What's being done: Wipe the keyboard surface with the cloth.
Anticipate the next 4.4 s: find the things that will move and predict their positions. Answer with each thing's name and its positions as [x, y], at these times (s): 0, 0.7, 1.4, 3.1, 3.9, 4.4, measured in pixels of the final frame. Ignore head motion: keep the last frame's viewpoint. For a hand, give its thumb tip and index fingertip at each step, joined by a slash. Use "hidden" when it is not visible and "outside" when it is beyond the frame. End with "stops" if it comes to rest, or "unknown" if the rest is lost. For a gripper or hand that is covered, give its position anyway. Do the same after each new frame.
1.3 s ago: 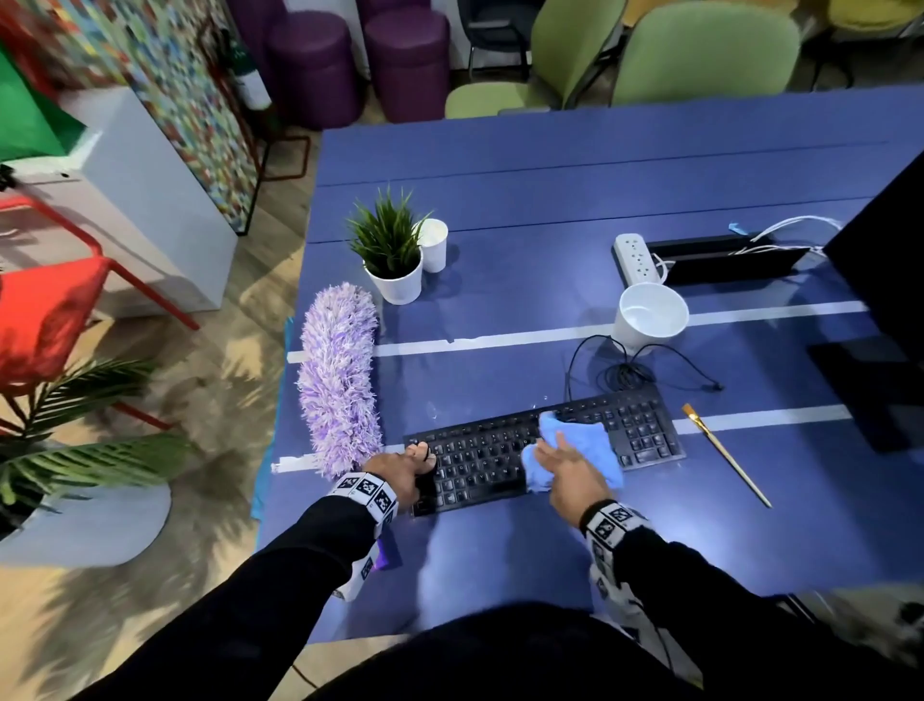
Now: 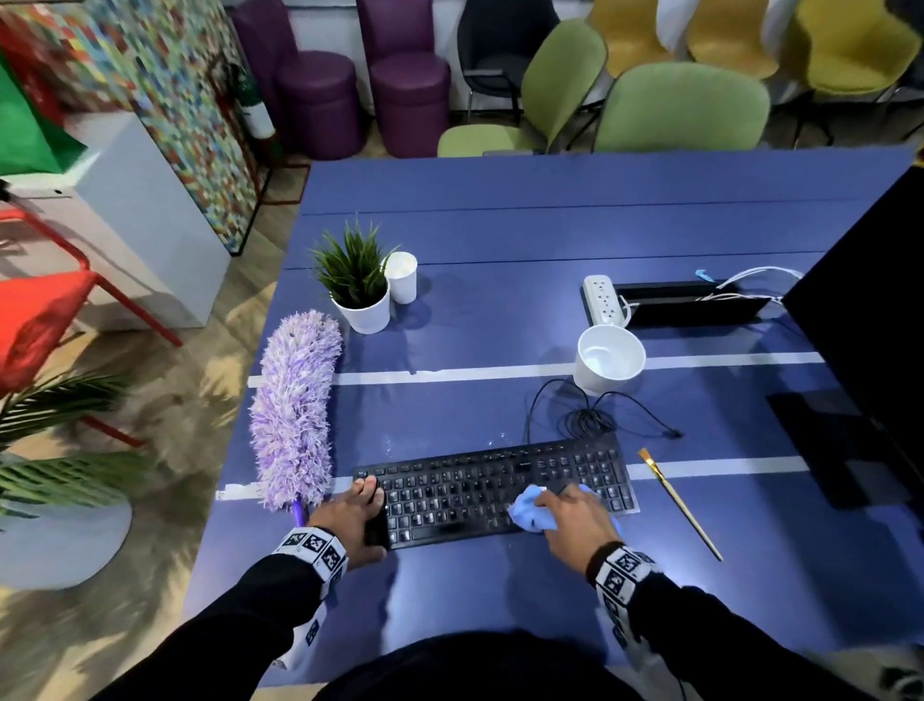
blue cleaning cloth: [537, 507] [546, 478] [418, 489] [618, 345] stops
wooden-handled paintbrush: [680, 503] [680, 503] [680, 503] hidden [692, 438] [648, 345]
left hand: [386, 545]/[383, 482] [357, 620]/[369, 566] [367, 599]/[384, 519] [402, 516]/[406, 485] [400, 540]/[370, 504] [403, 534]/[376, 484]
right hand: [555, 532]/[539, 499] [534, 519]/[525, 491] [415, 542]/[398, 519] [640, 371]/[671, 370] [720, 465]/[707, 464] [670, 343]/[659, 344]

